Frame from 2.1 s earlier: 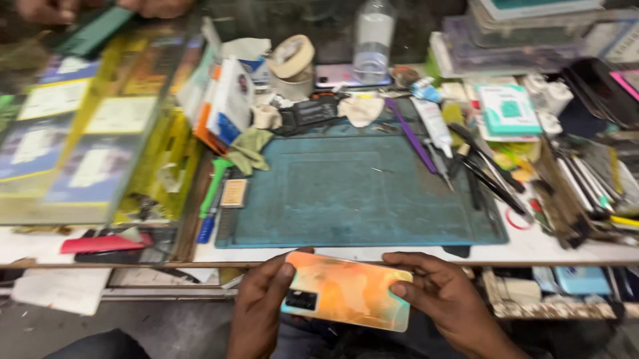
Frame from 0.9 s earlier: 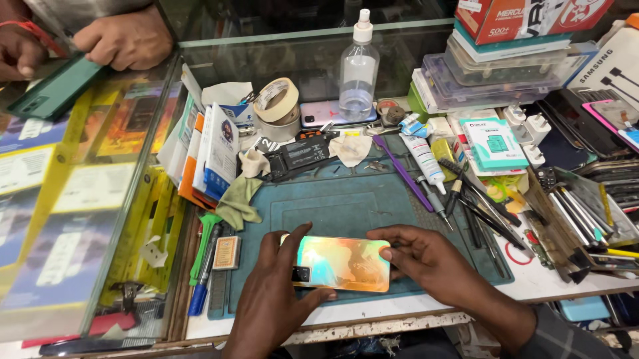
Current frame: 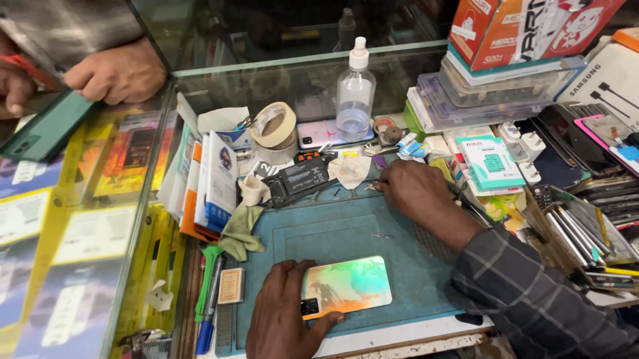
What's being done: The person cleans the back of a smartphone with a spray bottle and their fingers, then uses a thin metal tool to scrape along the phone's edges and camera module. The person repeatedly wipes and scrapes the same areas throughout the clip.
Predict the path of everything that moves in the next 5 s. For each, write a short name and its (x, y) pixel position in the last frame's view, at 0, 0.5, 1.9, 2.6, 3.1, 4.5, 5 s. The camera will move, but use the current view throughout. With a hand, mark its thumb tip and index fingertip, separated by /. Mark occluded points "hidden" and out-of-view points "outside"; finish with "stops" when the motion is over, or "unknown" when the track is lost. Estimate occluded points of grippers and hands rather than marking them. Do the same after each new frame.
iridescent gold smartphone: (339, 287) (342, 287) (356, 282) (357, 275) (344, 266) (314, 285) (335, 307)
left hand: (341, 317)/(307, 255) (343, 318)/(314, 258) (354, 310)/(336, 289) (354, 294)/(349, 274) (340, 282)/(333, 261) (319, 297)/(318, 272) (360, 338)/(340, 289)
right hand: (379, 188)/(388, 185) (389, 181)/(391, 180) (421, 281)/(422, 276) (424, 281)/(422, 273) (424, 281)/(419, 270) outside outside

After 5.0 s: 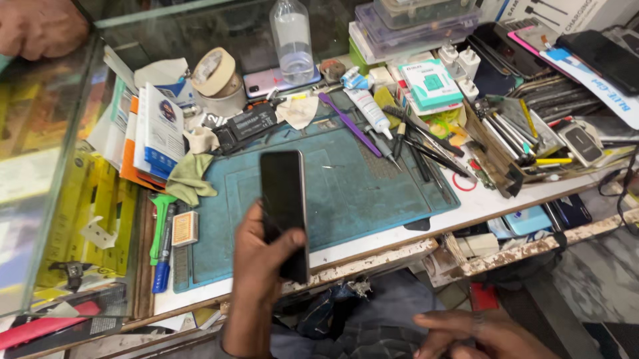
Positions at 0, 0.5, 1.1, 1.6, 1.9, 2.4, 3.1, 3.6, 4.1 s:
iridescent gold smartphone: (285, 214) (351, 290) (207, 271) (245, 254) (250, 253) (284, 237) (294, 295) (289, 302) (302, 299)
black braided cord with metal ejector pin: hidden hidden (364, 266) (355, 212) (343, 216) (341, 213) (336, 208) (338, 204) (339, 204)
left hand: (307, 234)/(290, 201) (325, 328)/(368, 278) (200, 296)/(236, 259) (247, 253)/(259, 242) (253, 257)/(260, 251) (305, 273)/(280, 227) (251, 289)/(240, 271) (260, 268)/(261, 239) (280, 261)/(276, 238)
right hand: (450, 345)/(418, 319) (377, 241)/(345, 197) (473, 280)/(455, 256) (509, 243)/(484, 231) (405, 306)/(386, 298) (370, 228)/(350, 221) (368, 236)/(355, 228) (341, 261)/(325, 252) (350, 246)/(335, 244)

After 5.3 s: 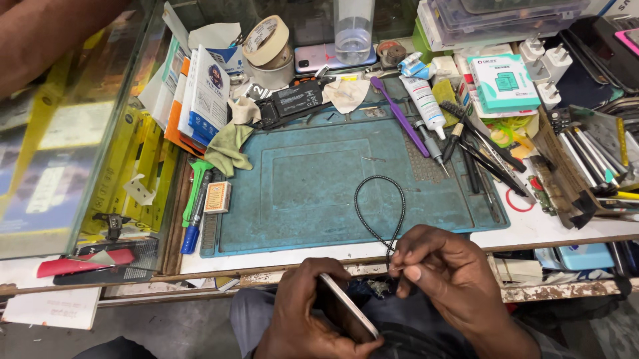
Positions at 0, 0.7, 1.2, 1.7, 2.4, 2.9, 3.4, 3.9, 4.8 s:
iridescent gold smartphone: (347, 309) (345, 315) (340, 315) (277, 274) (289, 210) (286, 209) (271, 202) (269, 199) (279, 198)
black braided cord with metal ejector pin: (380, 212) (382, 212) (380, 215) (380, 218) (383, 209) (385, 204) (388, 201) (389, 197) (389, 192)
left hand: (374, 344)/(340, 274) (366, 349)/(339, 286) (365, 338)/(334, 289) (234, 237)/(270, 200) (240, 189)/(285, 169) (238, 189)/(285, 168) (229, 189)/(279, 169) stops
right hand: (411, 270)/(410, 262) (399, 274)/(401, 273) (392, 292)/(394, 283) (399, 290)/(399, 280) (356, 266)/(363, 257) (350, 250)/(354, 241) (351, 249)/(353, 239) (353, 248)/(350, 235) (350, 237)/(349, 226)

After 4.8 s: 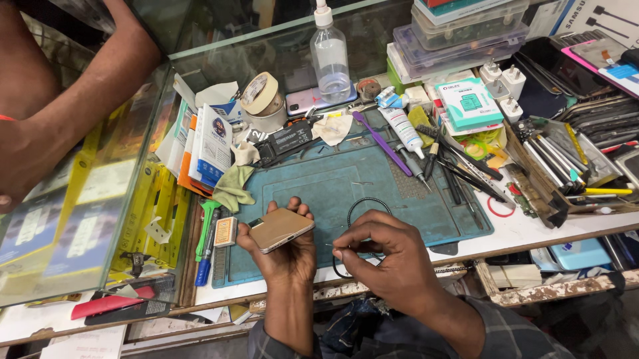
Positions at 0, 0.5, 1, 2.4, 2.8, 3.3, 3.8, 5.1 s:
left hand: (238, 226)/(277, 205) (243, 227)/(278, 205) (244, 226)/(279, 203) (231, 242)/(257, 209) (234, 235)/(267, 208) (238, 230)/(274, 208) (237, 230)/(273, 210) (234, 225)/(272, 212)
right hand: (339, 255)/(336, 245) (342, 244)/(339, 232) (346, 243)/(342, 232) (349, 247)/(345, 229) (344, 250)/(345, 237) (338, 241)/(342, 230) (339, 246)/(344, 237) (333, 237)/(338, 230)

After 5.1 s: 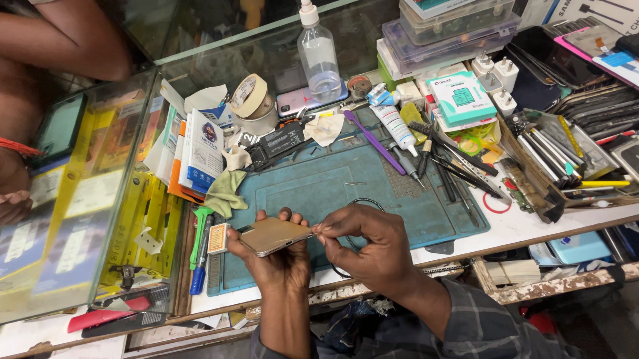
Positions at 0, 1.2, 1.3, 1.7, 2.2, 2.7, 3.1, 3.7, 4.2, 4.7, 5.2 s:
black braided cord with metal ejector pin: (359, 205) (359, 206) (359, 207) (361, 207) (362, 207) (363, 208) (345, 272) (346, 272) (359, 209) stops

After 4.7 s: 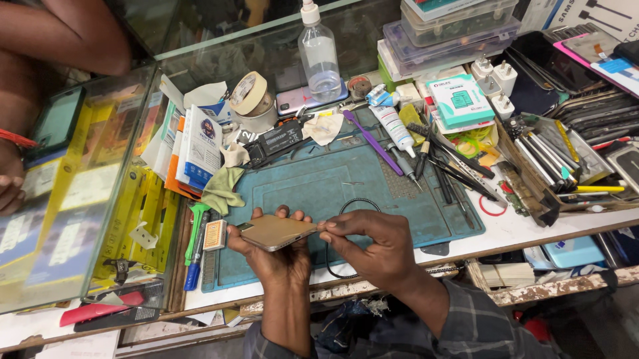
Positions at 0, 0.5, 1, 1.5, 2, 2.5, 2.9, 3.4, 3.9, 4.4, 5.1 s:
iridescent gold smartphone: (277, 231) (279, 232) (279, 231) (271, 236) (287, 290) outside outside outside outside outside outside
black braided cord with metal ejector pin: (354, 208) (355, 210) (357, 211) (355, 219) (363, 238) (364, 254) (366, 258) (379, 249) hidden hidden hidden
left hand: (225, 229)/(262, 213) (226, 227)/(262, 214) (228, 227)/(262, 213) (222, 233)/(260, 211) (239, 272)/(283, 247) outside/(341, 357) outside/(360, 358) outside outside/(336, 358) outside/(339, 352) outside
right hand: (325, 239)/(331, 229) (329, 239)/(332, 232) (336, 236)/(333, 232) (344, 244)/(349, 236) (328, 315)/(318, 293) outside outside (408, 336)/(395, 332) (525, 356)/(521, 348) (536, 346)/(535, 336) outside

